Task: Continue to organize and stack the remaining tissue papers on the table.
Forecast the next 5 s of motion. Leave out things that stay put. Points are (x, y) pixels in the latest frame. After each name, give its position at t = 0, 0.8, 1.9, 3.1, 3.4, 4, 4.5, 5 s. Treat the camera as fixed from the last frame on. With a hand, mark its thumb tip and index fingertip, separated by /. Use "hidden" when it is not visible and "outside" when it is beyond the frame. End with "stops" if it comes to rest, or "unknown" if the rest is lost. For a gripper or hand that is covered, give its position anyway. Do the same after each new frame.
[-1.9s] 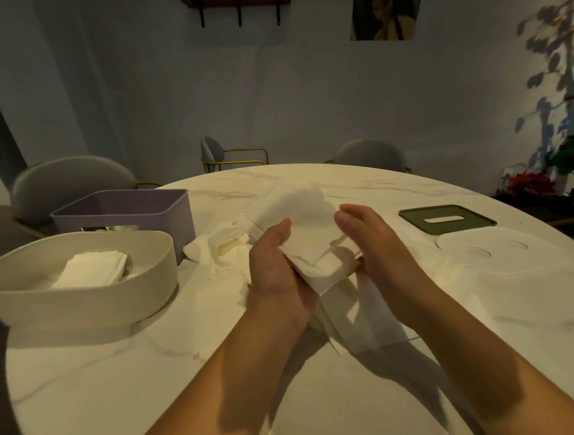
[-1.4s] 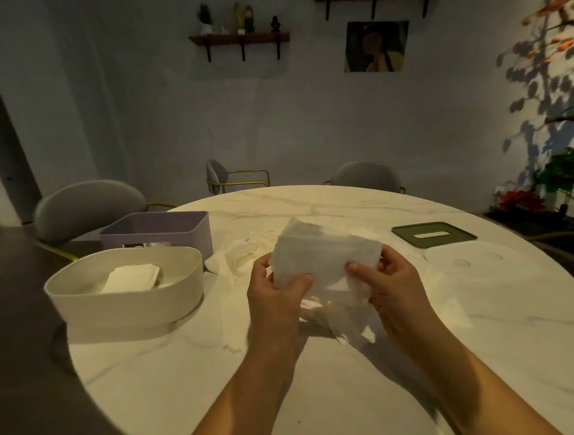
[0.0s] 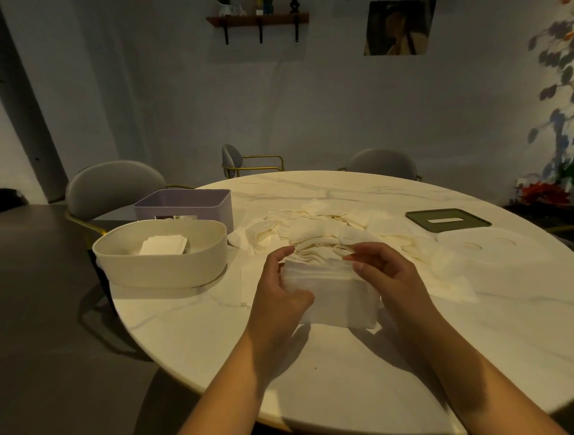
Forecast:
stack of white tissues: (330, 294) (331, 293) (332, 294) (333, 291) (336, 290) (332, 287) (346, 270) (321, 312)
left hand: (317, 291)/(305, 243) (316, 291)/(317, 261) (317, 290)/(303, 254) (314, 290)/(307, 256) (294, 276)/(297, 265) (286, 271)/(288, 265) (252, 260)/(252, 259) (281, 261)/(279, 250)
right hand: (349, 256)/(353, 239) (343, 275)/(359, 254) (338, 283)/(349, 247) (341, 282)/(345, 250) (348, 278)/(353, 255) (344, 285)/(353, 251) (355, 266)/(362, 256) (330, 302)/(331, 275)

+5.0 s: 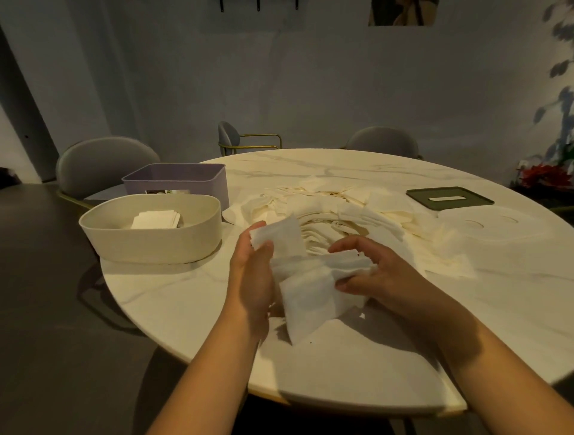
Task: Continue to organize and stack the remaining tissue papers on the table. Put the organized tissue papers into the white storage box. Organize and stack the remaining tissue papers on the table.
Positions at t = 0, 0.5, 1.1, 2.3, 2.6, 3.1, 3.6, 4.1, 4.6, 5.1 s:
stack of white tissues: (318, 287) (321, 281) (330, 264) (340, 257) (278, 227) (181, 180) (183, 211) (189, 223) (195, 220) (195, 220)
left hand: (277, 235)/(275, 225) (298, 246)/(319, 241) (330, 261)/(315, 233) (341, 265)/(323, 230) (278, 208)/(285, 204) (140, 165)/(148, 159) (149, 219)/(148, 234) (149, 215)/(145, 232) (163, 208)/(177, 202) (309, 207)/(302, 190)
right hand: (327, 277)/(329, 250) (329, 271)/(329, 251) (339, 254)/(350, 235) (333, 225)/(353, 198) (265, 197)/(286, 169) (181, 173)/(187, 165) (183, 211)/(193, 205) (174, 206)/(183, 198) (181, 194)/(186, 193) (327, 185)/(328, 182)

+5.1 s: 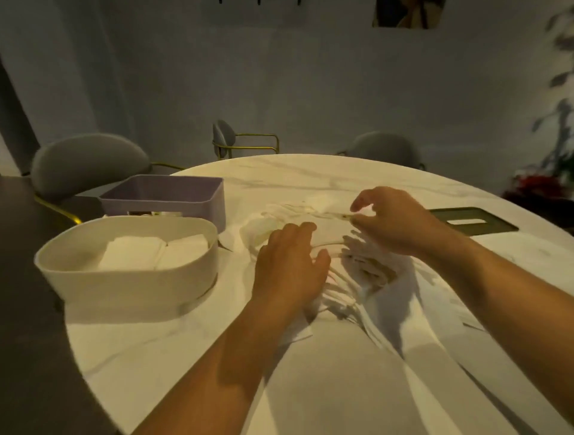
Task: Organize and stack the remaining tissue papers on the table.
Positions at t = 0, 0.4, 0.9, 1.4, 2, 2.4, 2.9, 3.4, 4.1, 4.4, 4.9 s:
stack of white tissues: hidden (374, 252) (425, 226) (422, 212) (366, 248) (370, 256) (367, 237) (342, 239) (324, 231) (329, 232) (350, 237)
folded white tissue: hidden hidden hidden hidden (354, 215) (386, 209) (400, 213) hidden hidden hidden hidden
folded white tissue: hidden hidden hidden hidden hidden hidden hidden hidden (415, 234) (441, 227) (421, 219)
left hand: (325, 240)/(315, 216) (337, 238)/(326, 224) (332, 238)/(323, 225) (376, 225)/(390, 231) (354, 242)/(367, 217) (353, 241)/(369, 224) (332, 211)/(373, 207) (337, 230)/(353, 227) (296, 210)/(323, 208) (304, 206)/(326, 204) (340, 212)/(348, 208)
right hand: (346, 213)/(346, 207) (354, 256)/(357, 237) (422, 226)/(417, 229) (432, 201)/(430, 192) (386, 239)/(372, 215) (415, 210)/(407, 207) (399, 215)/(397, 214) (378, 237)/(365, 227) (417, 250)/(411, 236) (440, 229)/(443, 216) (409, 229)/(407, 210)

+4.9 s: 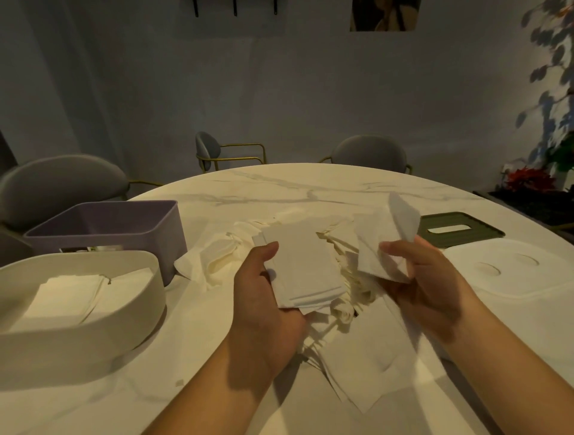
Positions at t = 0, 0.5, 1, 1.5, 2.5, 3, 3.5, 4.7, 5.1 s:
stack of white tissues: (300, 269) (345, 312) (344, 302) (339, 296) (310, 275) (223, 256) (228, 258) (241, 256) (249, 263)
folded white tissue: (387, 238) (353, 267) (339, 277) hidden hidden hidden hidden hidden hidden
folded white tissue: hidden hidden hidden hidden hidden (294, 257) (294, 257) (329, 231) (396, 232)
left hand: (283, 242)/(300, 233) (315, 244)/(357, 241) (339, 300)/(350, 267) (336, 295)/(347, 273) (306, 267)/(314, 256) (216, 243)/(218, 236) (213, 249)/(214, 245) (213, 232)/(226, 229) (225, 232)/(235, 237)
right hand: (375, 249)/(373, 228) (357, 247)/(355, 228) (369, 257)/(352, 239) (414, 241)/(414, 240) (358, 242)/(346, 242) (325, 284)/(315, 287) (320, 280)/(320, 271) (353, 211)/(346, 225) (414, 229)/(401, 224)

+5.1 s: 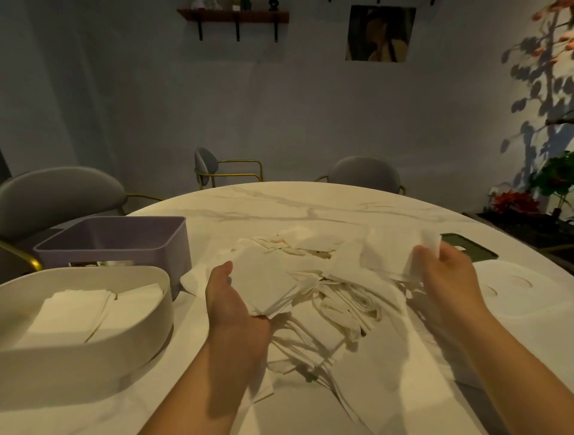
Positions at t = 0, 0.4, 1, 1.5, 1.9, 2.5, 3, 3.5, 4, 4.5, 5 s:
stack of white tissues: (261, 281) (321, 309) (295, 293) (291, 293) (296, 293) (320, 318) (306, 298) (308, 320) (309, 390) (311, 396) (316, 399)
folded white tissue: (400, 253) (333, 265) hidden hidden hidden hidden hidden hidden hidden hidden hidden
folded white tissue: hidden hidden (357, 266) (366, 265) (397, 266) (321, 276) hidden hidden hidden hidden hidden
left hand: (237, 250)/(247, 256) (298, 265)/(323, 268) (280, 274)/(286, 273) (276, 274)/(278, 276) (281, 268)/(283, 271) (294, 265)/(326, 266) (291, 260)/(304, 269) (289, 307)/(300, 306) (296, 418)/(282, 336) (291, 392)/(253, 320) (302, 405)/(272, 334)
right hand: (417, 251)/(403, 246) (355, 281)/(336, 271) (359, 294)/(356, 263) (381, 267)/(374, 269) (405, 257)/(410, 259) (336, 290)/(315, 269) (313, 324)/(289, 299) (333, 316)/(352, 281) (332, 390)/(333, 337) (337, 387)/(352, 334) (334, 383)/(342, 348)

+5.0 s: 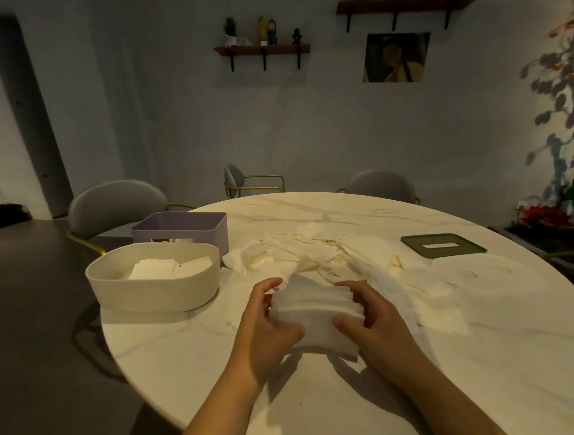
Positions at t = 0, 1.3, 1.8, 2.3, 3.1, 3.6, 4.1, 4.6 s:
stack of white tissues: (317, 318) (317, 323) (323, 320) (327, 323) stops
left hand: (307, 326)/(288, 279) (295, 322)/(293, 291) (298, 328)/(287, 298) (313, 328)/(305, 286) (316, 320)/(305, 294) (308, 321)/(301, 282) (311, 328)/(301, 279) (307, 325)/(299, 284)
right hand: (328, 308)/(333, 284) (330, 314)/(331, 303) (338, 308)/(335, 296) (335, 309)/(346, 273) (348, 297)/(346, 291) (328, 326)/(341, 279) (327, 322)/(336, 284) (325, 321)/(335, 281)

